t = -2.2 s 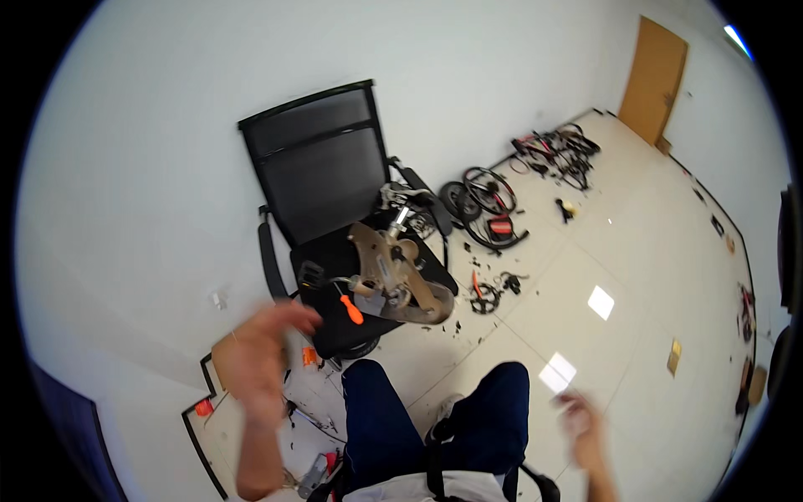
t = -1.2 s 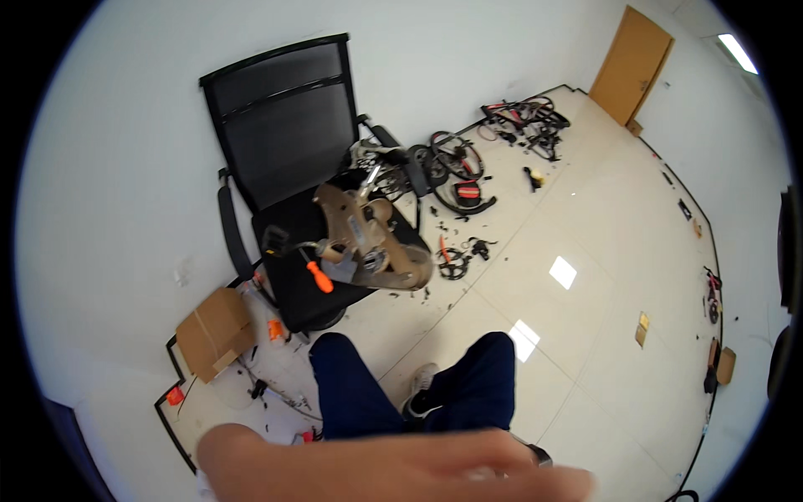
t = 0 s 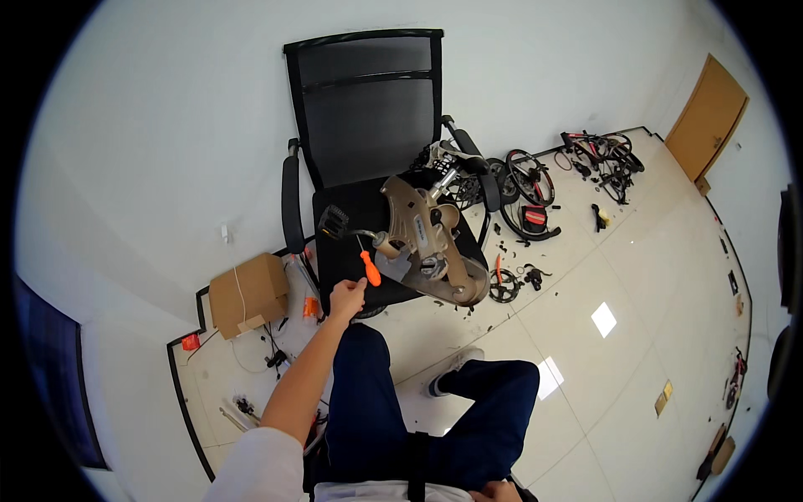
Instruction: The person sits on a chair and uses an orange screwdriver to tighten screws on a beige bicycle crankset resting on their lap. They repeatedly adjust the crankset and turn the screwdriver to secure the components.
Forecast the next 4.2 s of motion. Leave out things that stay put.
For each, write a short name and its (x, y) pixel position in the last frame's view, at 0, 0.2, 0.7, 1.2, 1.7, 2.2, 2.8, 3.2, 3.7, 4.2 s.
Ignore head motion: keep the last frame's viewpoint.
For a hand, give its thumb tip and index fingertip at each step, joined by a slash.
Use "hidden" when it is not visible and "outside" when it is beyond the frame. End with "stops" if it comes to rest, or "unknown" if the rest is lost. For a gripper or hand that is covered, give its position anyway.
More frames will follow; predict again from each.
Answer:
orange screwdriver: (369, 265) (378, 263) (408, 304) (503, 284) (485, 232) (488, 225) (487, 224) (486, 226) (484, 220) (478, 219)
beige bicycle frame with crankset: (420, 233) (420, 233) (420, 233) (433, 231) (427, 227) (429, 222) stops
left hand: (363, 280)/(360, 289) (385, 270)/(374, 283) (399, 322)/(403, 324) (446, 270)/(448, 277) (451, 220)/(453, 220) (453, 214)/(456, 214) (454, 211)/(458, 213) stops
right hand: (471, 495)/(484, 496) (483, 492)/(495, 495) (457, 367)/(452, 361) (499, 300)/(501, 294) (485, 249)/(489, 243) (488, 245)/(489, 241) (496, 235)/(490, 246) (496, 234)/(486, 244) (494, 230)/(483, 244) (481, 247)/(482, 235)

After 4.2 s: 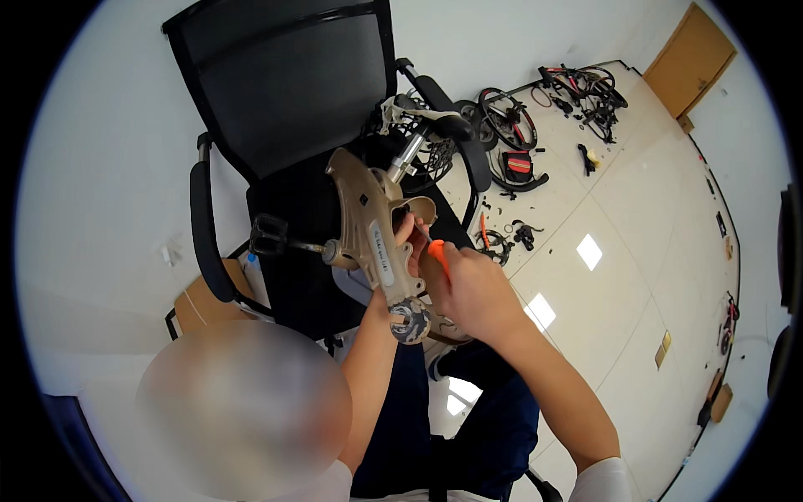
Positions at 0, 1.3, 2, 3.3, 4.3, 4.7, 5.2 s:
orange screwdriver: (438, 251) (402, 252) (402, 248) (507, 376) (419, 413) (446, 356) (421, 244)
beige bicycle frame with crankset: (376, 232) (341, 223) (340, 227) (347, 222) (347, 222) (347, 222) (335, 220)
left hand: (411, 214)/(416, 217) (376, 200)/(380, 210) (371, 215)/(384, 213) (409, 428)/(418, 415) (410, 402)/(412, 394) (371, 331)/(382, 326) (368, 212)/(382, 210)
right hand: (449, 274)/(449, 256) (407, 279)/(422, 252) (404, 273)/(425, 259) (501, 389)/(510, 382) (418, 435)/(430, 416) (453, 371)/(459, 352) (431, 263)/(433, 239)

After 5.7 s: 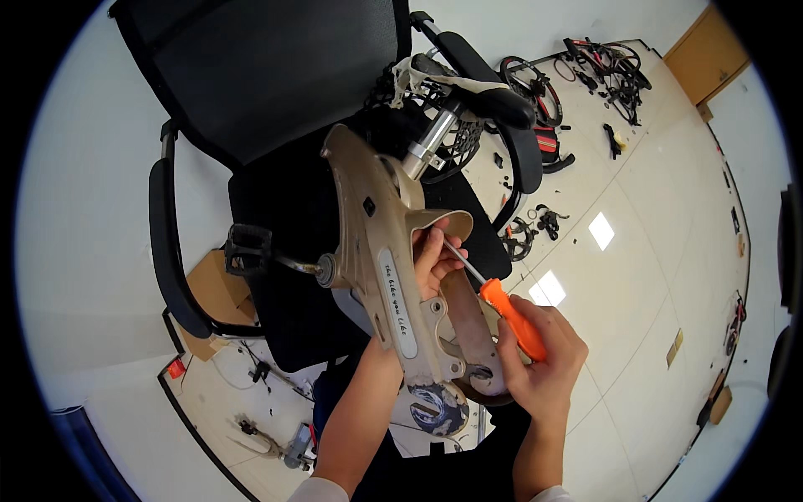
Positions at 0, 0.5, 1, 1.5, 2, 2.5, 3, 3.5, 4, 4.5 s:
orange screwdriver: (501, 302) (478, 314) (502, 309) (502, 306) (504, 302) (474, 289) (497, 308) (495, 308) (502, 303) (433, 374)
beige bicycle frame with crankset: (381, 248) (386, 243) (385, 241) (386, 243) (383, 243) (359, 227) (362, 238) (379, 255) (388, 249) (389, 254)
left hand: (434, 229)/(445, 222) (436, 221)/(448, 220) (451, 228)/(462, 221) (454, 238)/(461, 233) (452, 239)/(460, 219) (396, 227)/(408, 225) (391, 239)/(405, 226) (437, 235)/(447, 235) (444, 228)/(453, 232) (400, 295)/(418, 295)
right hand: (506, 328)/(518, 300) (475, 341)/(487, 307) (518, 367)/(538, 334) (509, 379)/(530, 347) (528, 360)/(532, 352) (482, 353)/(494, 308) (502, 353)/(525, 306) (524, 364)/(542, 332) (512, 348)/(532, 310) (436, 411)/(446, 388)

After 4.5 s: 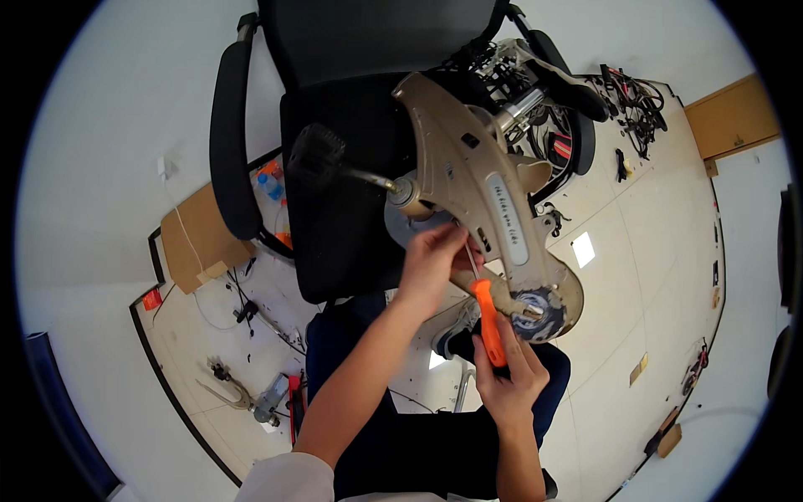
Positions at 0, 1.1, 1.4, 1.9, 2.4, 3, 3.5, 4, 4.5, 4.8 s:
orange screwdriver: (486, 305) (464, 282) (458, 282) (468, 282) (467, 277) (462, 280) (568, 268) (558, 255) (562, 251) (565, 251)
left hand: (465, 227)/(478, 232) (448, 209)/(456, 215) (445, 208)/(457, 214) (444, 215)/(463, 218) (451, 215)/(454, 219) (453, 218)/(456, 224) (520, 177)/(524, 186) (509, 180)/(513, 180) (515, 176)/(517, 187) (515, 173)/(516, 188)
right hand: (478, 346)/(500, 318) (465, 315)/(479, 287) (460, 320)/(480, 286) (471, 320)/(481, 300) (463, 316)/(486, 294) (459, 298)/(469, 283) (563, 293)/(577, 267) (558, 281)/(568, 257) (563, 273)/(569, 256) (569, 270)/(568, 256)

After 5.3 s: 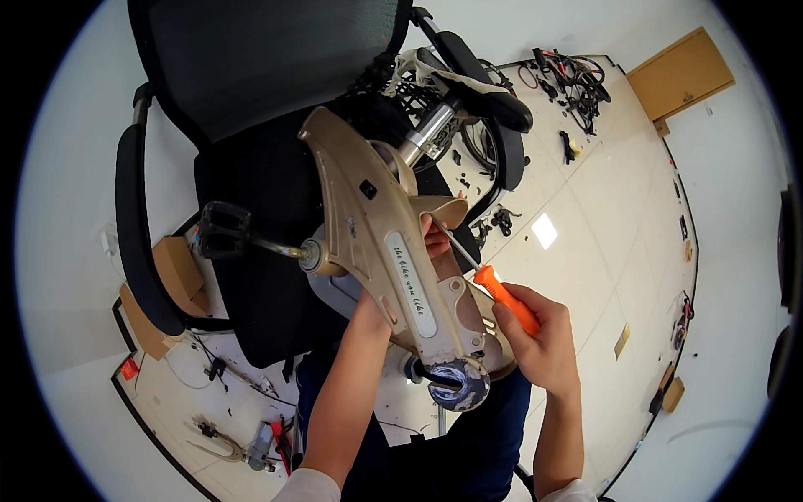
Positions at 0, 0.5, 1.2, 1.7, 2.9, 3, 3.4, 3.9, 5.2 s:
orange screwdriver: (496, 289) (497, 286) (498, 289) (495, 287) (490, 296) (491, 294) (493, 291) (495, 287) (387, 344)
beige bicycle frame with crankset: (383, 233) (382, 233) (384, 235) (379, 239) (385, 236) (384, 234) (382, 233) (385, 233) (399, 227)
left hand: (427, 214)/(435, 222) (425, 214)/(432, 212) (446, 228)/(457, 207) (443, 221)/(445, 218) (435, 216)/(446, 212) (433, 216)/(446, 207) (441, 219)/(447, 214) (443, 214)/(455, 221) (358, 270)/(369, 261)
right hand: (500, 309)/(499, 294) (501, 305)/(497, 291) (505, 334)/(523, 296) (509, 334)/(525, 298) (492, 360)/(526, 308) (504, 342)/(528, 303) (512, 339)/(524, 310) (532, 320)/(545, 303) (396, 384)/(407, 354)

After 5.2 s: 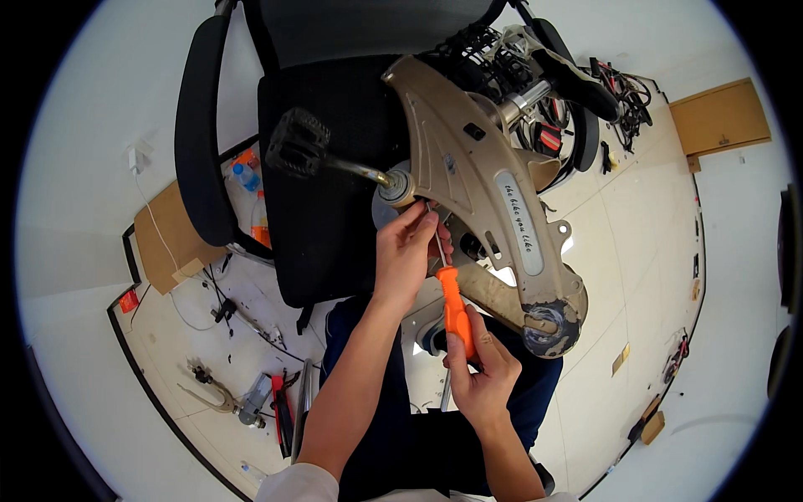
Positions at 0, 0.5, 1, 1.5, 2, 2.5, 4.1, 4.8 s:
orange screwdriver: (452, 294) (453, 293) (450, 292) (463, 278) (468, 286) (461, 289) (561, 261) (566, 259)
left hand: (434, 213)/(444, 208) (437, 212)/(448, 208) (440, 213)/(449, 213) (441, 213)/(443, 217) (435, 213)/(447, 212) (437, 217)/(450, 222) (531, 182)/(523, 184) (531, 184)/(525, 175)
right hand: (453, 337)/(471, 307) (460, 330)/(463, 306) (461, 326)/(454, 303) (456, 331)/(463, 302) (478, 332)/(463, 317) (488, 311)/(456, 298) (563, 296)/(583, 269) (564, 292)/(585, 266)

